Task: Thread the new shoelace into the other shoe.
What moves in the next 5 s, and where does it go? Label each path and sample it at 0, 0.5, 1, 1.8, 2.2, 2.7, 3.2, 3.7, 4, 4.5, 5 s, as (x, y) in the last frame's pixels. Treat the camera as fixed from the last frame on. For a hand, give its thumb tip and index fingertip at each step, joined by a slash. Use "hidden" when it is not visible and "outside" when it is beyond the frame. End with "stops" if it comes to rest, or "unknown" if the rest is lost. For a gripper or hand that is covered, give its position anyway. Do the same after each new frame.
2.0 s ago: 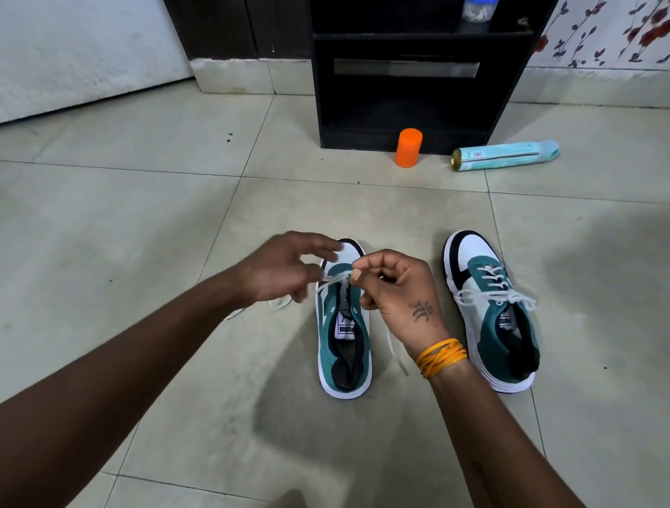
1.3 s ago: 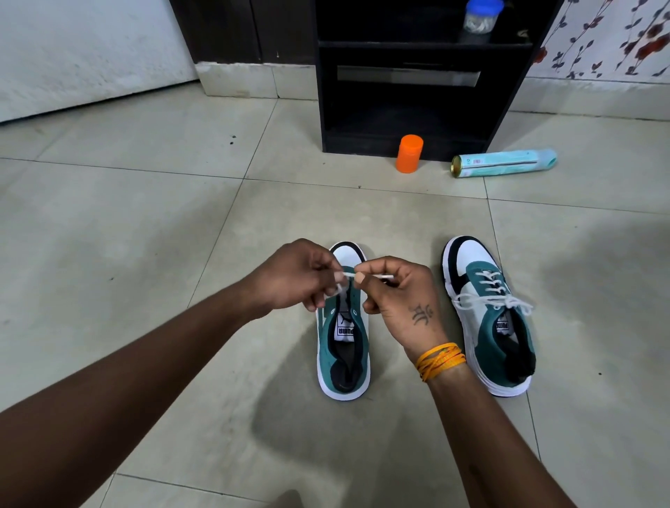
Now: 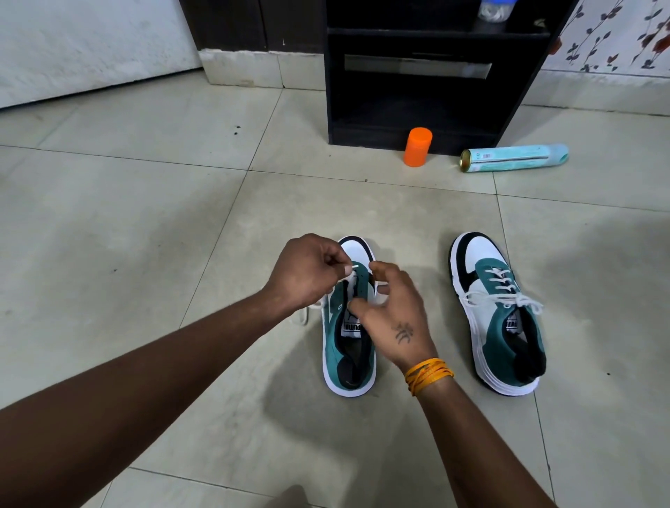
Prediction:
white shoelace: (349, 278) (278, 281) (283, 281) (343, 275) (341, 266) (333, 268) (335, 267) (336, 268) (338, 269) (343, 268) (353, 269)
left hand: (346, 268)/(349, 271) (350, 285)/(353, 288) (347, 276)/(354, 277) (348, 283)/(346, 275) (339, 305)/(339, 295) (336, 303)/(333, 290) (335, 304)/(333, 292) (337, 304)/(334, 293) (337, 304)/(332, 290) (338, 304)/(333, 292) (329, 266)/(331, 268)
right hand: (352, 296)/(360, 271) (371, 293)/(364, 296) (366, 292)/(359, 296) (383, 273)/(378, 278) (399, 288)/(398, 268) (410, 299)/(407, 286) (391, 290)/(390, 275) (390, 283)/(388, 272) (404, 295)/(405, 290) (404, 290)/(404, 280) (360, 294)/(362, 277)

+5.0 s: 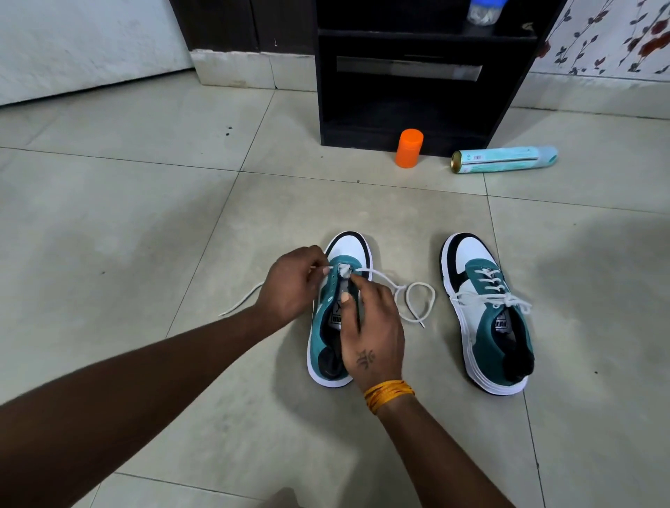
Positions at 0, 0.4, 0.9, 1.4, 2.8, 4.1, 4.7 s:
white shoelace: (344, 270) (340, 268) (344, 269) (332, 241) (360, 61) (382, 33) (333, 261)
left hand: (320, 267)/(322, 269) (309, 267)/(314, 262) (316, 261)/(316, 274) (344, 210)/(342, 214) outside outside (308, 214)/(313, 217)
right hand: (350, 295)/(353, 278) (375, 284)/(371, 268) (373, 272)/(368, 273) (368, 228)/(359, 229) outside outside (380, 230)/(377, 225)

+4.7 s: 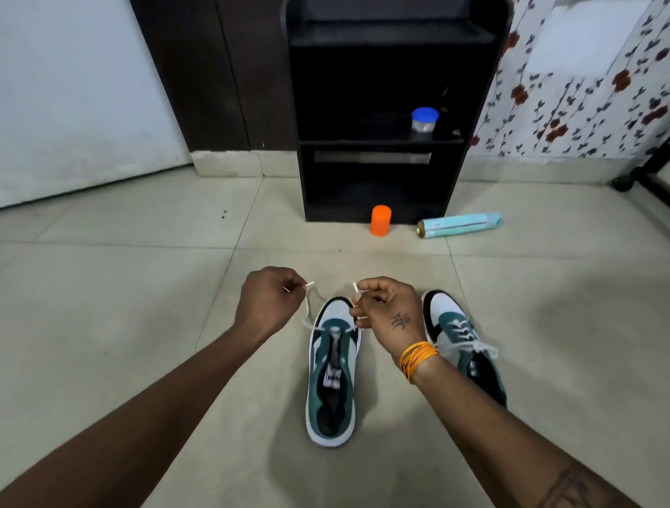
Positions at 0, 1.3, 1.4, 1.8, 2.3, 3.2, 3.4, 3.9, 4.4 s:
white shoelace: (325, 326) (325, 329) (324, 330) (326, 332) (330, 331) (329, 335) (328, 334) (319, 337) (317, 338)
left hand: (301, 287)/(305, 289) (316, 339)/(324, 330) (314, 338)/(323, 329) (314, 337)/(325, 335) (308, 344)/(312, 350) (297, 360)/(293, 357) (292, 362)/(288, 352) (304, 354)/(298, 349) (293, 363)/(287, 356)
right hand: (362, 296)/(359, 292) (339, 337)/(337, 338) (337, 336)/(335, 339) (333, 340)/(328, 340) (336, 359)/(332, 335) (343, 357)/(338, 340) stops

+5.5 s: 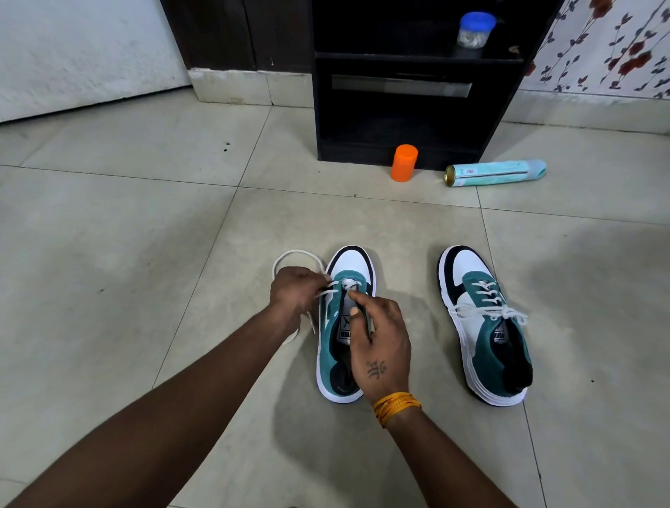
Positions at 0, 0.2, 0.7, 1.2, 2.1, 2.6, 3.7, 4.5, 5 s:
white shoelace: (329, 284) (326, 282) (322, 273) (306, 246) (304, 237) (305, 240) (341, 284) (354, 287) (352, 286)
left hand: (328, 274)/(323, 288) (316, 268)/(319, 282) (318, 259)/(315, 263) (291, 210)/(307, 220) (288, 175)/(308, 195) (306, 198)/(321, 194) (332, 261)/(335, 263) (346, 297)/(341, 295) (346, 293)/(349, 295)
right hand: (360, 310)/(354, 291) (360, 310)/(354, 290) (359, 311)/(353, 290) (337, 270)/(333, 260) (315, 257)/(317, 270) (307, 248)/(310, 272) (377, 278)/(374, 275) (363, 317)/(362, 297) (365, 316)/(365, 296)

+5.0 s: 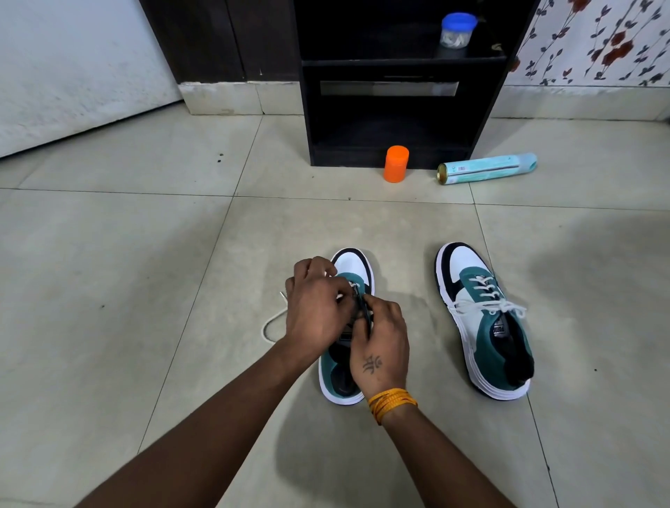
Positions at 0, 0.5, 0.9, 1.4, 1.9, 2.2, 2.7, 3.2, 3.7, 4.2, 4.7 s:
white shoelace: (350, 288) (348, 291) (341, 295) (325, 291) (326, 293) (334, 291) (341, 290) (342, 291) (342, 291) (343, 291) (365, 302)
left hand: (345, 295)/(348, 297) (347, 293)/(353, 291) (348, 296)/(352, 287) (344, 312)/(330, 318) (339, 315)/(328, 317) (337, 315)/(329, 317) (335, 315)/(328, 318) (336, 315)/(329, 317) (337, 313)/(330, 316) (336, 315)/(330, 317) (361, 299)/(352, 289)
right hand: (365, 317)/(364, 298) (363, 315)/(360, 296) (371, 293)/(366, 294) (372, 304)/(373, 302) (366, 295)/(364, 288) (397, 315)/(403, 311) (405, 316)/(412, 318) (391, 314)/(397, 313) (383, 307)/(388, 315) (373, 298)/(374, 303) (367, 285)/(365, 287)

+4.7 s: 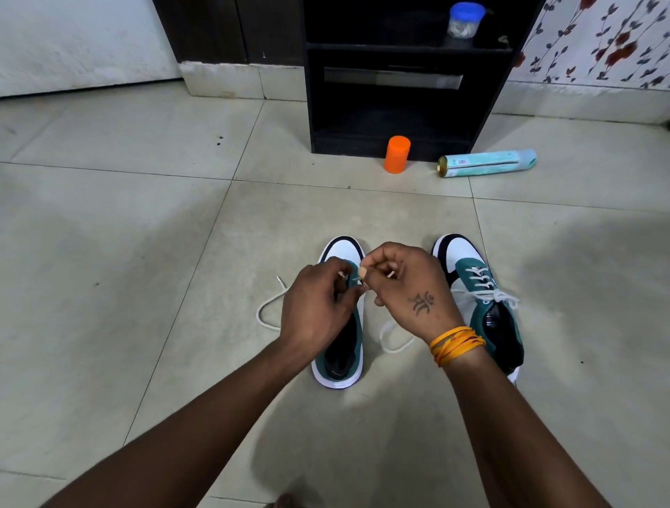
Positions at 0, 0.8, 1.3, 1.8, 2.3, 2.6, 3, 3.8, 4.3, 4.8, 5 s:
white shoelace: (362, 286) (351, 249) (347, 259) (339, 260) (340, 262) (344, 272) (338, 282) (331, 280) (333, 282) (335, 278) (330, 282)
left hand: (359, 283)/(350, 273) (332, 255)/(331, 255) (338, 255)/(335, 256) (340, 260)/(342, 258) (330, 262)/(325, 262) (335, 270)/(336, 270) (337, 305)/(338, 290) (323, 287)/(333, 282) (306, 297)/(311, 303) (307, 299)/(304, 299) (284, 318)/(283, 308)
right hand: (365, 270)/(363, 271) (381, 277)/(380, 279) (371, 266)/(366, 264) (347, 265)/(342, 259) (361, 264)/(355, 254) (351, 270)/(345, 270) (349, 288)/(344, 285) (338, 287)/(334, 288) (345, 310)/(348, 292) (348, 310)/(350, 292) (353, 312)/(349, 284)

